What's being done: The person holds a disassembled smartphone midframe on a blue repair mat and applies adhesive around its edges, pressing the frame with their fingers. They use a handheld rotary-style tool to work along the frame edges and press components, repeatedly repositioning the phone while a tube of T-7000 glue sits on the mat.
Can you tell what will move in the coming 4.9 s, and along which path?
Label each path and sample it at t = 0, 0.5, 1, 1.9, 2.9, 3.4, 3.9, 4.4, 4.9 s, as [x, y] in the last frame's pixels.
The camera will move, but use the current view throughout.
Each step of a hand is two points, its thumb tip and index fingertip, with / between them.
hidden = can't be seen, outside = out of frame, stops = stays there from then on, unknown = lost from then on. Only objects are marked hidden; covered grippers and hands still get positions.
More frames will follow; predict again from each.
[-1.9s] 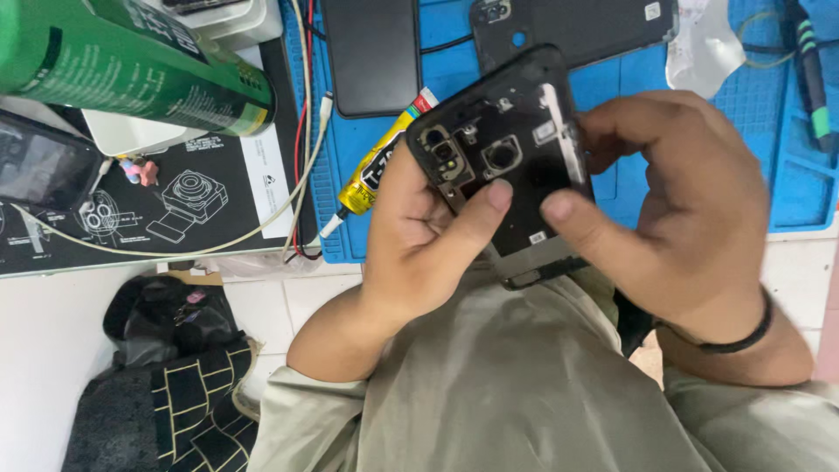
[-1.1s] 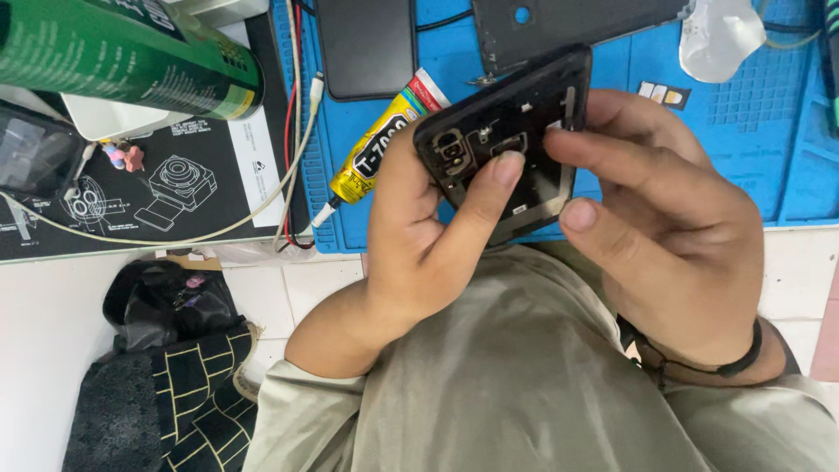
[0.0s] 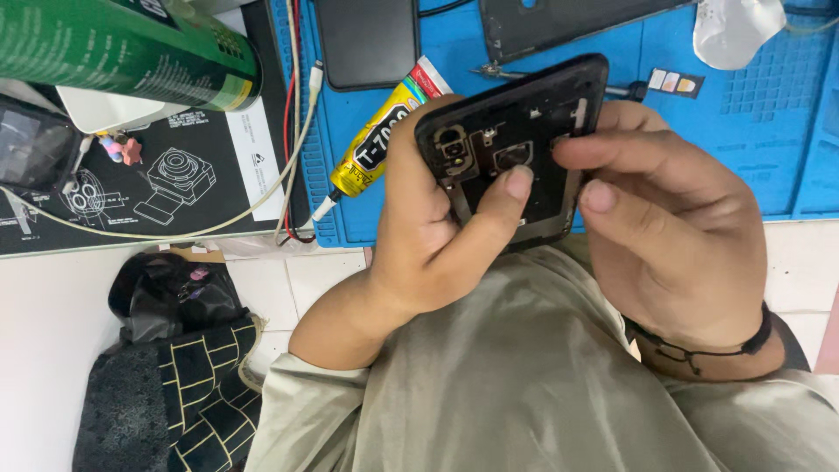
black smartphone with exposed midframe: [513, 155] [506, 161] [503, 161] [504, 166] [495, 179] [499, 181] [509, 183] [527, 180] [536, 179]
left hand: [512, 183]/[473, 123] [499, 175]/[470, 134] [497, 180]/[464, 136] [494, 178]/[477, 125] [496, 173]/[465, 140] [505, 199]/[466, 144] [517, 211]/[471, 130] [527, 206]/[471, 81] [527, 217]/[473, 100]
right hand: [592, 203]/[578, 168] [586, 205]/[572, 172] [579, 210]/[567, 178] [572, 208]/[562, 166] [561, 215]/[545, 174] [566, 222]/[558, 178] [543, 202]/[553, 172] [550, 193]/[618, 84] [539, 199]/[598, 115]

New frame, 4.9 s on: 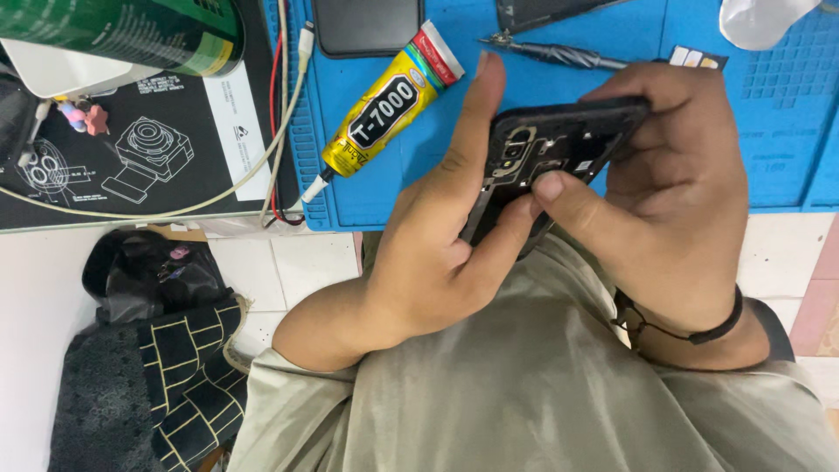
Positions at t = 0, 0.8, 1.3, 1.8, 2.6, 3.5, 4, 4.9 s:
black smartphone with exposed midframe: [544, 164] [566, 172] [528, 170] [538, 145] [558, 156] [525, 173] [550, 152] [554, 159]
left hand: [533, 205]/[483, 75] [531, 212]/[494, 113] [516, 191]/[449, 66] [511, 191]/[451, 95] [520, 196]/[470, 98] [507, 188]/[435, 46] [472, 193]/[413, 118] [483, 216]/[461, 139]
right hand: [545, 185]/[613, 96] [566, 205]/[588, 159] [566, 182]/[613, 128] [538, 186]/[565, 160] [551, 180]/[576, 170] [593, 186]/[610, 114] [602, 132]/[578, 89] [542, 129]/[545, 94]

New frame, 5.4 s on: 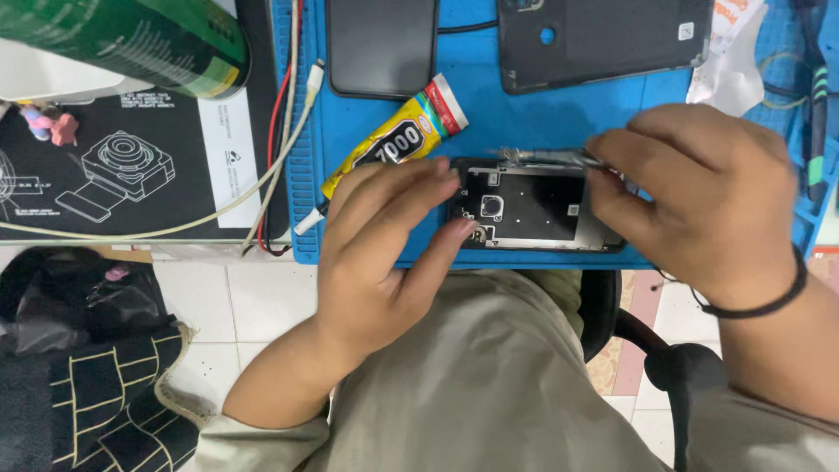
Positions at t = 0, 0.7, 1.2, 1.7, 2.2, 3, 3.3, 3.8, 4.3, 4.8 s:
gray precision screwdriver: [583, 160] [606, 204] [607, 208] [642, 194] [637, 203] [626, 227] [619, 226] [594, 225] [587, 229] [632, 192]
left hand: [462, 222]/[449, 182] [503, 212]/[494, 193] [495, 196]/[500, 181] [487, 285]/[487, 208] [503, 288]/[494, 209] [528, 228]/[528, 211] [517, 219]/[510, 213] [492, 220]/[494, 209] [486, 233]/[485, 217] [493, 252]/[471, 197]
right hand: [591, 169]/[599, 147] [612, 215]/[617, 176] [601, 216]/[613, 178] [638, 205]/[656, 182] [636, 218]/[649, 189] [622, 244]/[635, 205] [608, 241]/[624, 202] [593, 244]/[599, 209] [593, 234]/[588, 209] [646, 205]/[638, 172]

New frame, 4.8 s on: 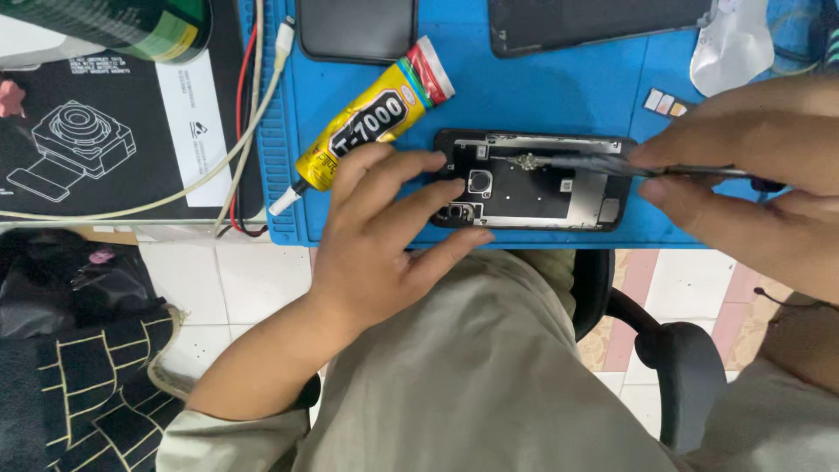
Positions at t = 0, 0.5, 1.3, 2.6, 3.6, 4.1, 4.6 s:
gray precision screwdriver: [629, 167] [541, 138] [489, 140] hidden [642, 193] [638, 216] [626, 213]
left hand: [484, 231]/[461, 174] [498, 234]/[468, 187] [507, 229]/[451, 128] [466, 194]/[460, 182] [503, 227]/[488, 195] [515, 249]/[516, 201] [507, 218]/[509, 205]
right hand: [643, 180]/[636, 146] [571, 144]/[559, 124] [521, 141]/[524, 97] [545, 142]/[581, 107] [665, 234]/[680, 169] [668, 255]/[676, 220] [649, 236]/[670, 201]

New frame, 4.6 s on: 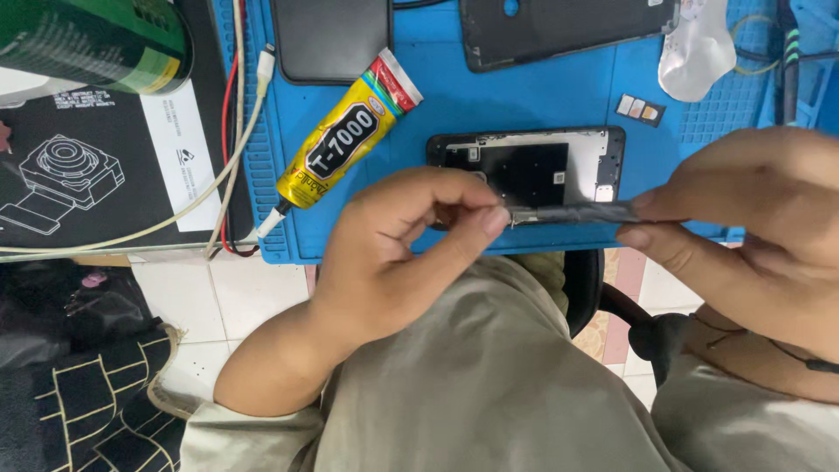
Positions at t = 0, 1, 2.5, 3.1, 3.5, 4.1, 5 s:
gray precision screwdriver: [610, 212] [586, 173] [486, 196] [534, 170] [564, 154] [585, 196] [566, 209]
left hand: [494, 224]/[495, 212] [445, 219]/[404, 146] [462, 231]/[404, 134] [464, 231]/[383, 129] [451, 234]/[421, 159] [468, 242]/[459, 219] [446, 241]/[425, 228]
right hand: [633, 233]/[651, 200] [591, 175]/[621, 158] [507, 192]/[488, 135] [530, 194]/[513, 149] [578, 181]/[574, 131] [589, 214]/[596, 173] [579, 219]/[587, 186]

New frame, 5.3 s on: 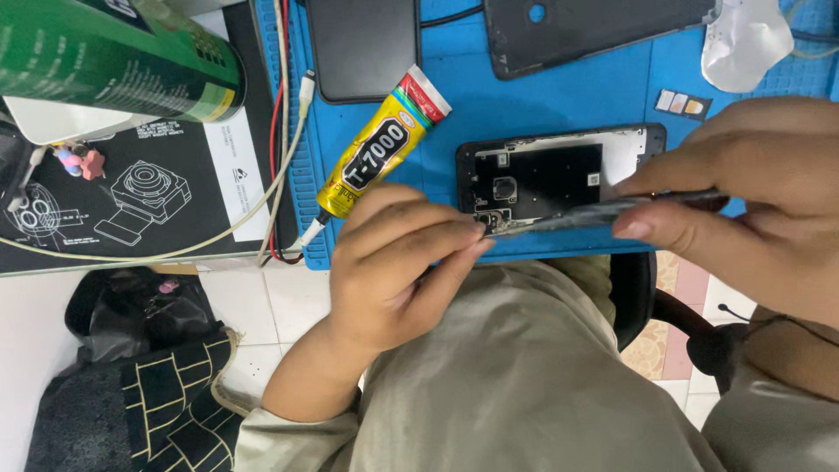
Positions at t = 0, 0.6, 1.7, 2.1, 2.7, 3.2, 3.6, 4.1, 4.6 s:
gray precision screwdriver: [603, 212] [538, 191] hidden hidden [545, 179] [594, 198] [593, 210] [585, 211] [583, 220]
left hand: [487, 243]/[471, 231] [499, 231]/[401, 128] [505, 230]/[433, 143] [505, 232]/[446, 138] [495, 247]/[458, 176] [512, 236]/[495, 206] [490, 240]/[486, 218] [472, 234]/[472, 216] [473, 244]/[469, 229]
right hand: [629, 233]/[635, 183] [621, 213]/[575, 187] [573, 224]/[580, 197] [553, 218]/[574, 191] [577, 201]/[589, 166] [617, 219]/[639, 170] [613, 231]/[641, 183] [601, 223]/[630, 186] [592, 228]/[611, 197]

